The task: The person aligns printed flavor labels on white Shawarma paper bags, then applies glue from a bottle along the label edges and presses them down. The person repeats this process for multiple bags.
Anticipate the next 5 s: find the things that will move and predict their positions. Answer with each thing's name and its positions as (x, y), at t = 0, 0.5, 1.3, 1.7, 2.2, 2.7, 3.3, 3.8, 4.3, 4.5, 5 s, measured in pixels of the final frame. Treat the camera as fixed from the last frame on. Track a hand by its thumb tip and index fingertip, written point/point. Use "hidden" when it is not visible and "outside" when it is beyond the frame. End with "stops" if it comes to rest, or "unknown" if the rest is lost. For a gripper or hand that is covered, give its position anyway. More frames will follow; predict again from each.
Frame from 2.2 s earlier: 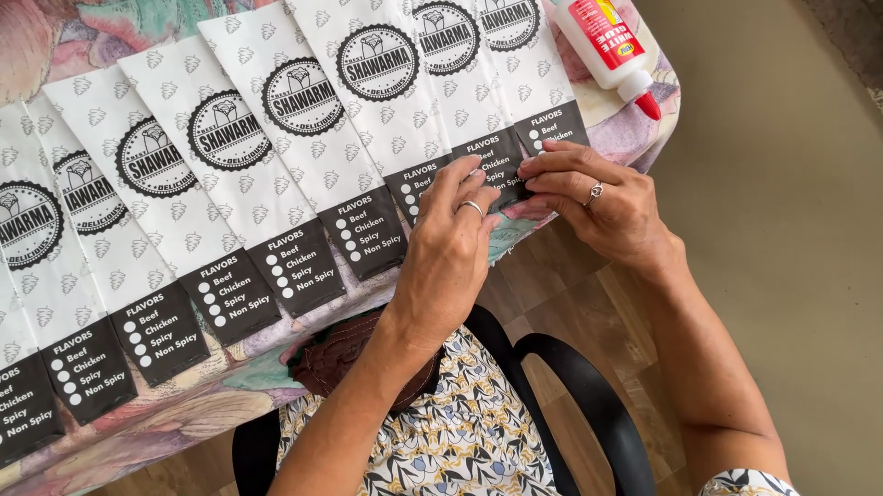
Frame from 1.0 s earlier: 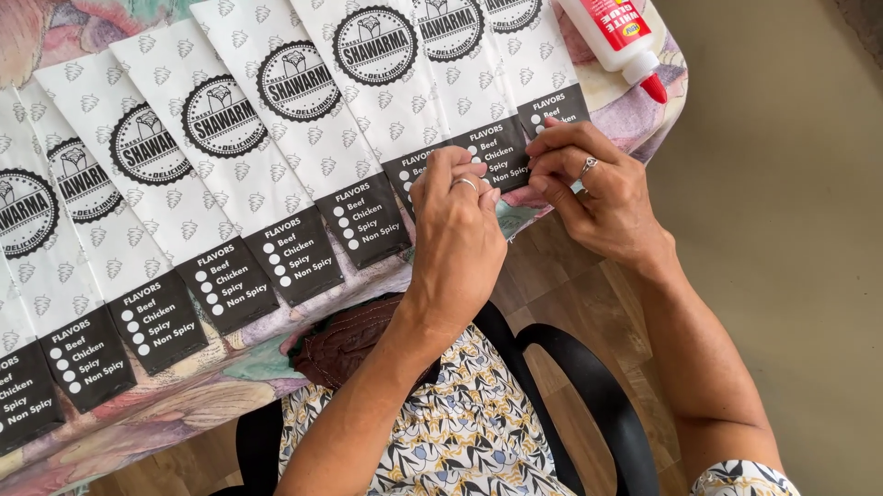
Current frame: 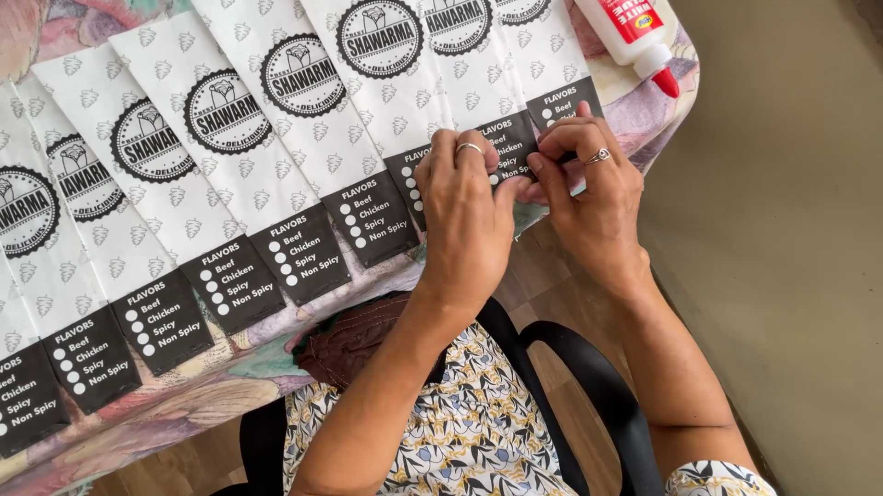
left hand: (523, 183)/(495, 176) (498, 190)/(490, 179) (481, 221)/(499, 203) (446, 238)/(435, 210) (449, 236)/(443, 228) (445, 219)/(434, 235) (433, 223)/(420, 214) (439, 225)/(421, 205) (419, 254)/(416, 238) (381, 268)/(367, 246) (382, 272)/(378, 266)
right hand: (530, 150)/(544, 153) (525, 154)/(541, 146) (530, 158)/(533, 150) (457, 218)/(452, 197) (472, 215)/(474, 214) (466, 201)/(477, 209) (460, 183)/(470, 184) (453, 189)/(466, 185) (446, 206)/(431, 200) (434, 214)/(422, 197) (400, 253)/(400, 248)

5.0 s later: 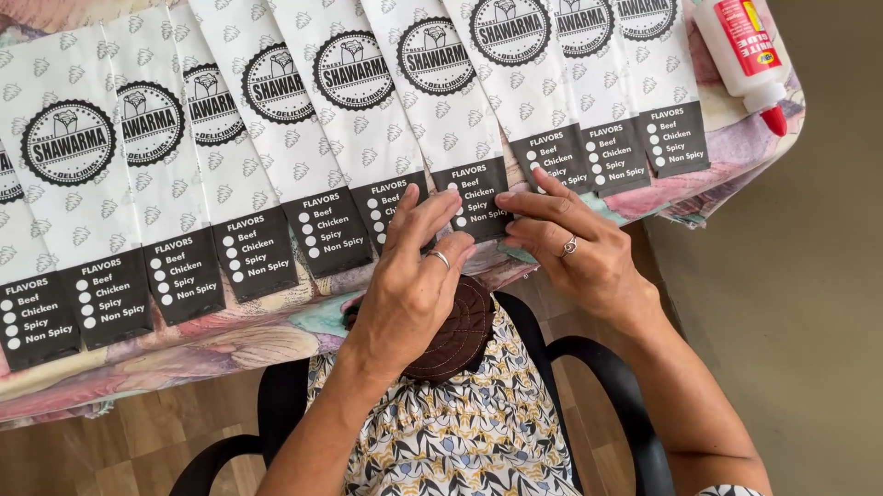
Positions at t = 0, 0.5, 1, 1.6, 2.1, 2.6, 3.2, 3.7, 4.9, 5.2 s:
white Shawarma paper bag: (450, 106) (449, 105) (448, 103) (450, 104) (451, 105) (450, 105) (455, 86) stops
left hand: (472, 249)/(471, 243) (471, 229)/(462, 237) (460, 231)/(447, 231) (464, 226)/(449, 202) (482, 217)/(460, 201) (452, 235)/(464, 211) (394, 266)/(387, 244) (405, 276)/(408, 265) (389, 258)/(379, 251) (426, 242)/(391, 232)
right hand: (500, 232)/(502, 228) (500, 217)/(506, 225) (481, 210)/(509, 204) (500, 202)/(510, 208) (498, 199)/(505, 203) (476, 215)/(500, 200) (481, 207)/(460, 197) (432, 253)/(433, 247) (429, 229)/(435, 225) (429, 227)/(433, 223)

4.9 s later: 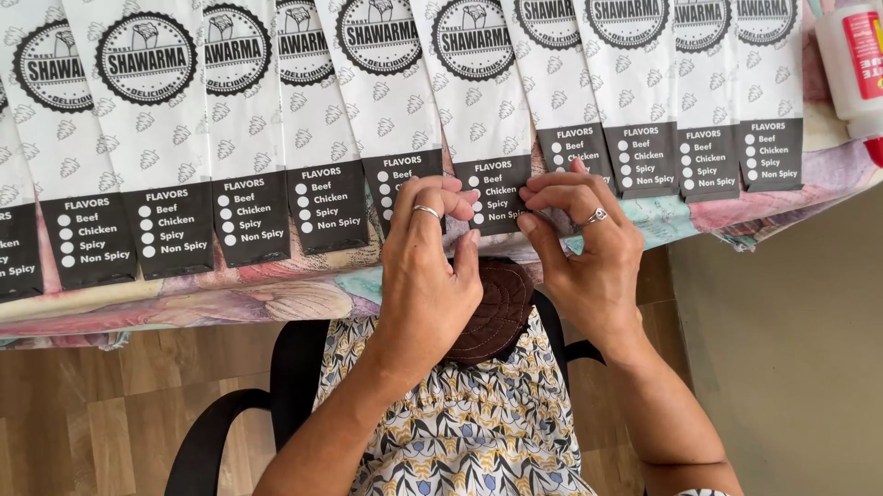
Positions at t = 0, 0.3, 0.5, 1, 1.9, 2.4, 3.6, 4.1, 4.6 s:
white Shawarma paper bag: (481, 92) (482, 90) (483, 91) (483, 89) (485, 92) (491, 61) stops
white Shawarma paper bag: (389, 90) (389, 90) (389, 90) (389, 90) (389, 90) (396, 93) (412, 97) stops
left hand: (469, 232)/(468, 222) (506, 221)/(477, 205) (486, 223)/(472, 207) (488, 217)/(477, 202) (462, 250)/(471, 234) (419, 256)/(412, 234) (418, 236)/(409, 244) (415, 235)/(403, 224) (403, 223)/(410, 211)
right hand: (520, 208)/(529, 204) (519, 205)/(528, 202) (528, 202)/(530, 200) (531, 200)/(525, 197) (534, 219)/(487, 209) (437, 243)/(431, 220) (460, 226)/(472, 240) (465, 219)/(468, 217) (446, 219)/(463, 211)

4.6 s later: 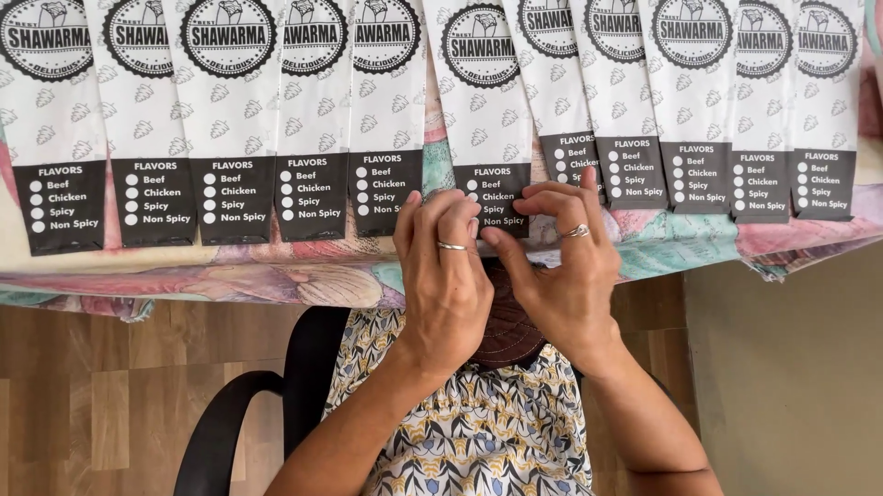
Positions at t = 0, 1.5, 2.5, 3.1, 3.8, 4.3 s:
white Shawarma paper bag: (487, 99) (479, 72) stops
white Shawarma paper bag: (386, 90) (413, 90) (427, 99) stops
left hand: (463, 219)/(475, 207) (483, 255)/(444, 205) (417, 245)/(412, 236) (423, 227)/(410, 226) (424, 213)/(400, 198) (400, 221)/(400, 202)
right hand: (507, 218)/(527, 212) (521, 215)/(509, 184) (467, 242)/(466, 238) (464, 222)/(470, 226) (465, 216)/(462, 206) (473, 215)/(459, 205)

